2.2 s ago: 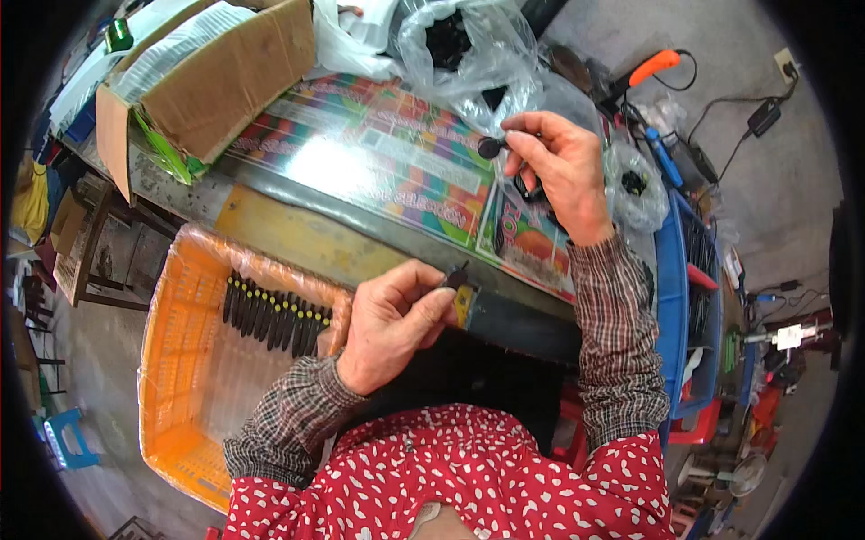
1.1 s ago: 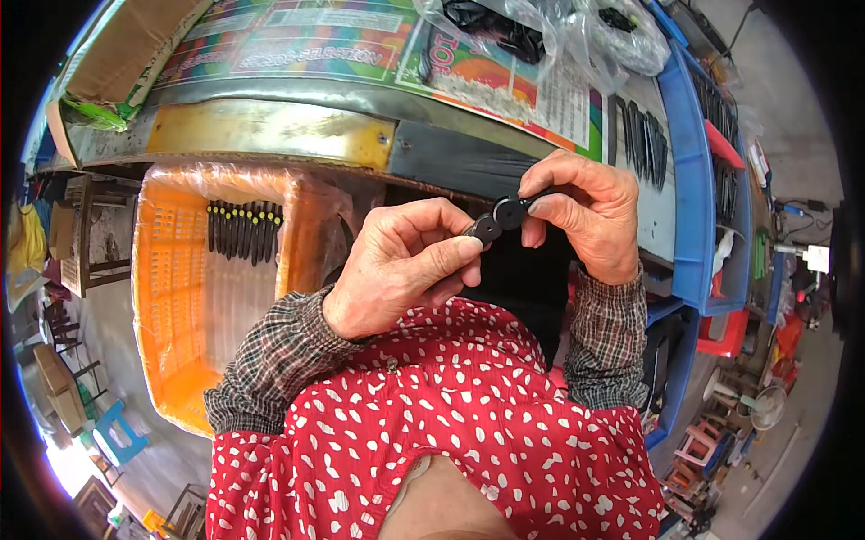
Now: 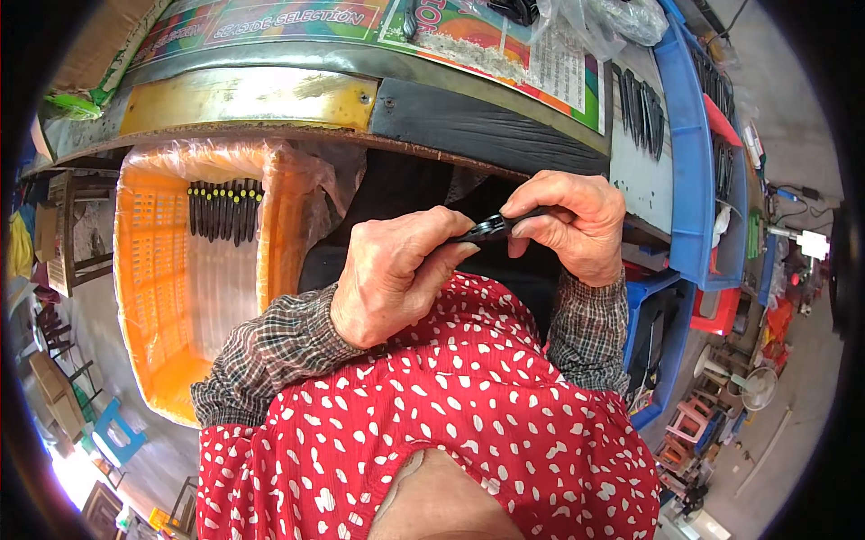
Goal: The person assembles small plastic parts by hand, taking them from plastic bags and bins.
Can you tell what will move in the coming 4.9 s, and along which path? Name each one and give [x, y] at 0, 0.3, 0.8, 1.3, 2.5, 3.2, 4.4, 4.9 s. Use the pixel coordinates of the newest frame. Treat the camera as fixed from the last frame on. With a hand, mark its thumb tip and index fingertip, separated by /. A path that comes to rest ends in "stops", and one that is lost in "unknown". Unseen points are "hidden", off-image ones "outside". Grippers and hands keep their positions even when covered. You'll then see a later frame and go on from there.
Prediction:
black plastic stem with round disc head: [503, 223] [499, 224] [500, 233] [500, 247] [473, 234] [488, 214] [485, 170] [487, 157]
black plastic handle piece: [468, 235] [465, 235] [470, 242] [480, 253] [455, 244] [463, 222] [461, 177] [465, 167]
left hand: [463, 251]/[467, 231] [462, 251]/[463, 234] [464, 256]/[468, 238] [466, 269]/[475, 249] [459, 247]/[455, 256] [471, 231]/[470, 230] [469, 183]/[469, 181] [472, 175]/[472, 174]
right hand: [515, 228]/[510, 206] [511, 226]/[505, 209] [512, 232]/[508, 215] [517, 251]/[516, 230] [477, 215]/[470, 220] [539, 191]/[538, 164] outside outside

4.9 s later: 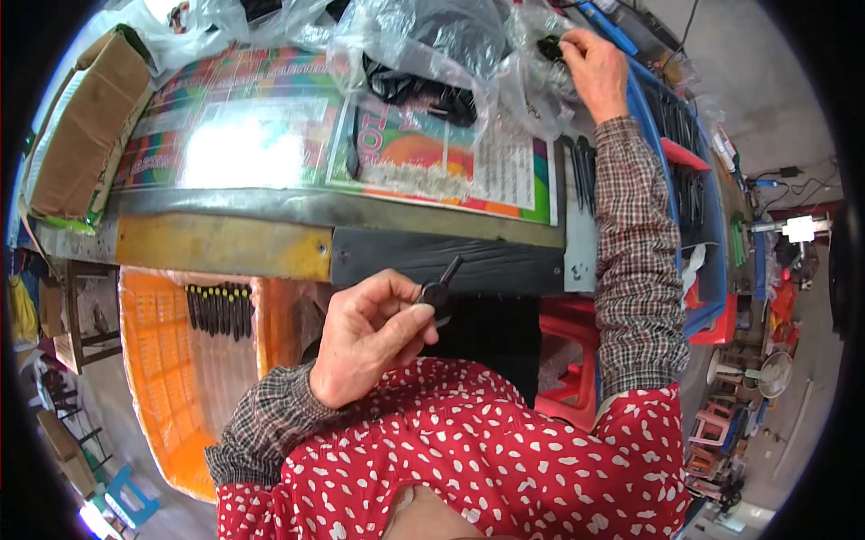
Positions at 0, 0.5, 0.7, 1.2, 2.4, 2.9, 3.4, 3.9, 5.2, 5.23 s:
black plastic stem with round disc head: [437, 289] [420, 293] [420, 292] [423, 291] [416, 288] [422, 305] [427, 309] stops
black plastic handle piece: [418, 301] [402, 304] [402, 304] [405, 302] [399, 301] [405, 318] [412, 324] stops
right hand: [563, 43]/[565, 41] [540, 75]/[540, 71] [529, 108]/[530, 102] [524, 103]/[529, 99] [514, 212]/[512, 199] [445, 320]/[445, 302] [438, 324]/[447, 313] [434, 320]/[443, 314] [432, 322]/[447, 306] [432, 323]/[449, 304]

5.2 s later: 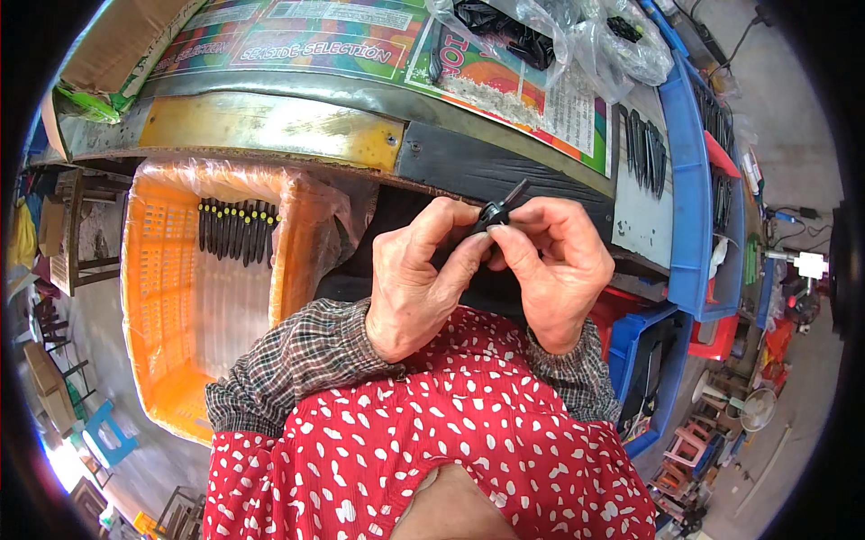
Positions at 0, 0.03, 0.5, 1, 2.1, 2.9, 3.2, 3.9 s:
black plastic stem with round disc head: [497, 211] [498, 212] [500, 217] [496, 223] [491, 225] [491, 230] [503, 241] [522, 203]
black plastic handle piece: [478, 227] [478, 228] [479, 234] [476, 237] [471, 240] [473, 242] [483, 250] hidden
left hand: [482, 241]/[476, 223] [484, 243]/[477, 226] [487, 245]/[486, 245] [482, 246]/[483, 244] [479, 249]/[477, 249] [479, 249]/[479, 250] [491, 261]/[494, 242] [492, 233]/[516, 199]
right hand: [498, 231]/[517, 215] [498, 232]/[519, 213] [493, 227]/[493, 218] [499, 225]/[493, 216] [498, 224]/[495, 229] [503, 223]/[498, 223] [517, 218]/[506, 216] [559, 177]/[552, 177]

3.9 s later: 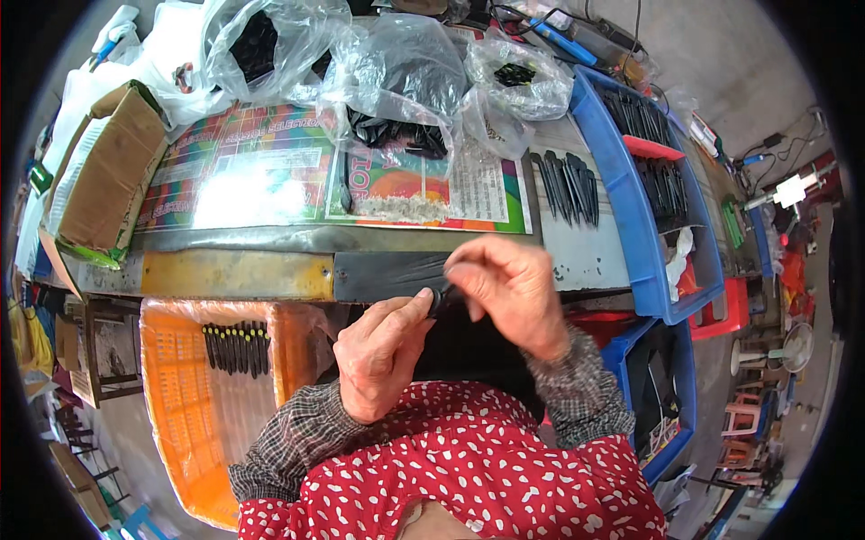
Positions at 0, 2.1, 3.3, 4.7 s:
black plastic stem with round disc head: [438, 294] [418, 291] [428, 305] [439, 303]
black plastic handle piece: hidden [408, 308] [421, 320] [426, 319]
small black round cap with yellow dot: hidden [452, 284] [448, 315] [447, 309]
left hand: [422, 324]/[428, 295] [401, 315]/[406, 297] [413, 330]/[418, 311] [423, 331]/[426, 305]
right hand: [458, 265]/[457, 264] [458, 292]/[457, 270] [441, 333]/[449, 298] [436, 324]/[456, 294]

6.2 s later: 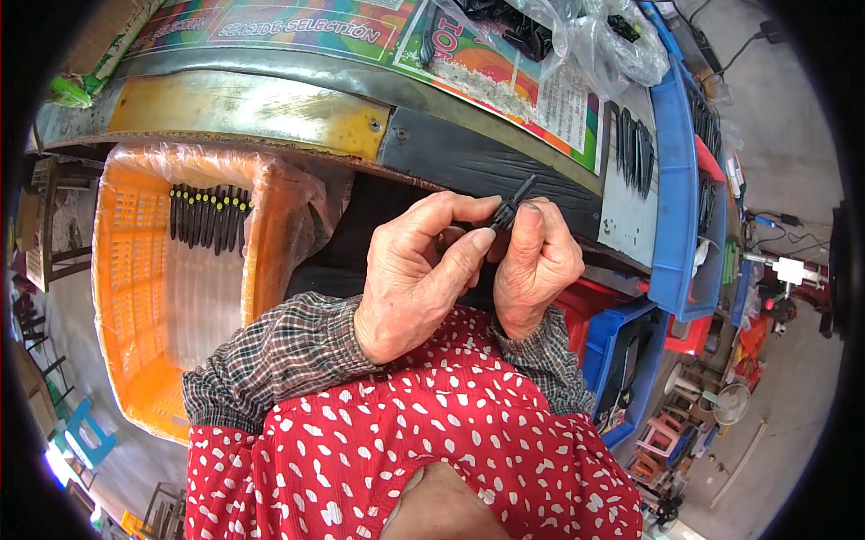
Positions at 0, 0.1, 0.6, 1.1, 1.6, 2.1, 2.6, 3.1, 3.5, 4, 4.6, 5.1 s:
black plastic stem with round disc head: [508, 209] [509, 211] [517, 220] [512, 212] [508, 209] [502, 208] [513, 217] [506, 214] [510, 215] [513, 227] [515, 222] [562, 230]
black plastic handle piece: [491, 225] [490, 227] [499, 236] [494, 227] [491, 223] [491, 226] [491, 228] [490, 230] [493, 233] [494, 244] hidden hidden
small black round cap with yellow dot: [511, 220] [510, 222] [519, 232] [517, 223] [513, 218] [503, 219] [514, 230] [505, 225] [512, 229] [513, 240] hidden hidden
right hand: [515, 202]/[511, 223] [517, 204]/[514, 221] [508, 224]/[544, 213] [496, 239]/[533, 211] [494, 218]/[524, 209] [495, 206]/[517, 223] [504, 216]/[543, 210] [499, 220]/[531, 211] [502, 245]/[543, 165] [516, 223]/[546, 163] [500, 250]/[550, 190] [554, 253]/[565, 257]

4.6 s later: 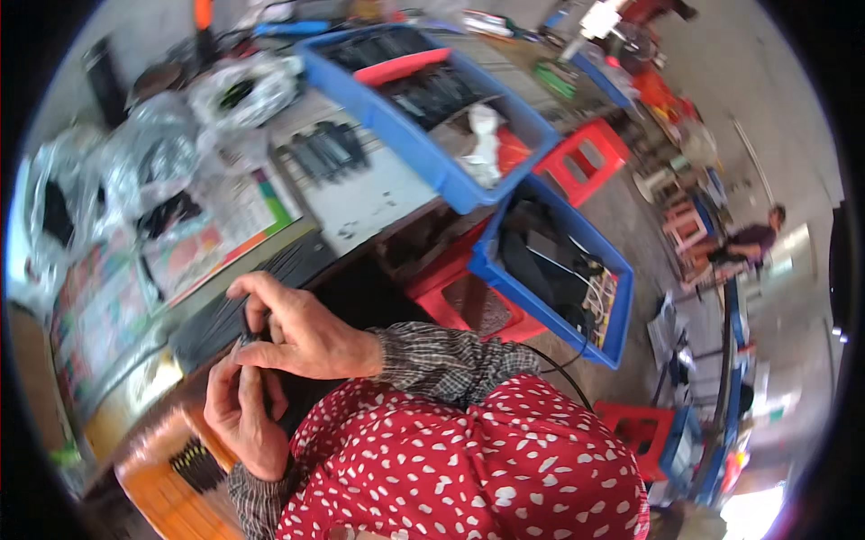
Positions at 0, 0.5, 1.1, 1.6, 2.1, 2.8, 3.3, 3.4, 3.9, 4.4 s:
black plastic stem with round disc head: [246, 333] [273, 304] [295, 305] [299, 312] [301, 314] [306, 315] [300, 306] [294, 309] [294, 321] [281, 326]
left hand: [250, 368]/[251, 353] [268, 344]/[269, 329] [289, 345]/[289, 328] [292, 350]/[290, 331] [293, 352]/[293, 334] [297, 355]/[297, 337] [292, 351]/[293, 336] [287, 353]/[288, 337] [291, 360]/[286, 335] [280, 360]/[278, 344]
right hand: [246, 361]/[239, 297] [273, 327]/[299, 311] [297, 336]/[320, 308] [306, 347]/[325, 315] [307, 349]/[326, 317] [312, 353]/[332, 322] [301, 341]/[321, 319] [297, 344]/[318, 319] [294, 341]/[309, 323] [284, 348]/[300, 319]

